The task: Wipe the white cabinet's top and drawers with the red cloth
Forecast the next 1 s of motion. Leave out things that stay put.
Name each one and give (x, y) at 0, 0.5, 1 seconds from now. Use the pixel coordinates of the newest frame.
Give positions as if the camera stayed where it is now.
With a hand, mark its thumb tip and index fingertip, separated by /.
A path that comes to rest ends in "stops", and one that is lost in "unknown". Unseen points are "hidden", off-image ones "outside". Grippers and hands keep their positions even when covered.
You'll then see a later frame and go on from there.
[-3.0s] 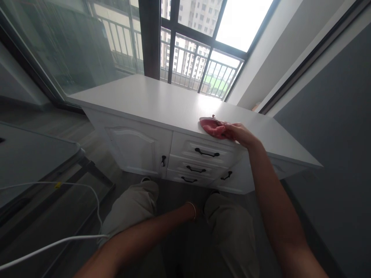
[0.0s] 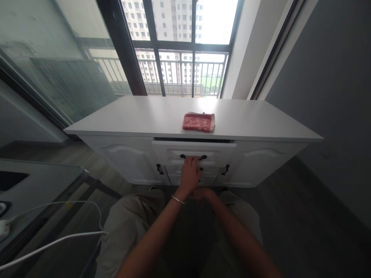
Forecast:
white drawer with black handle: (194, 154) (192, 175) (192, 179)
left hand: (197, 169)/(200, 159) (197, 197)/(201, 183) (195, 200)/(201, 183)

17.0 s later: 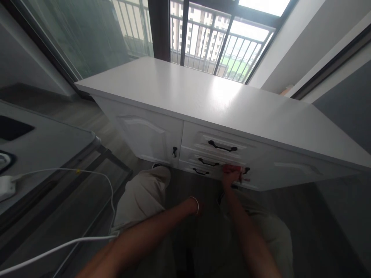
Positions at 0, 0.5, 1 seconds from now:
red cloth: (233, 171) (254, 145) (300, 87)

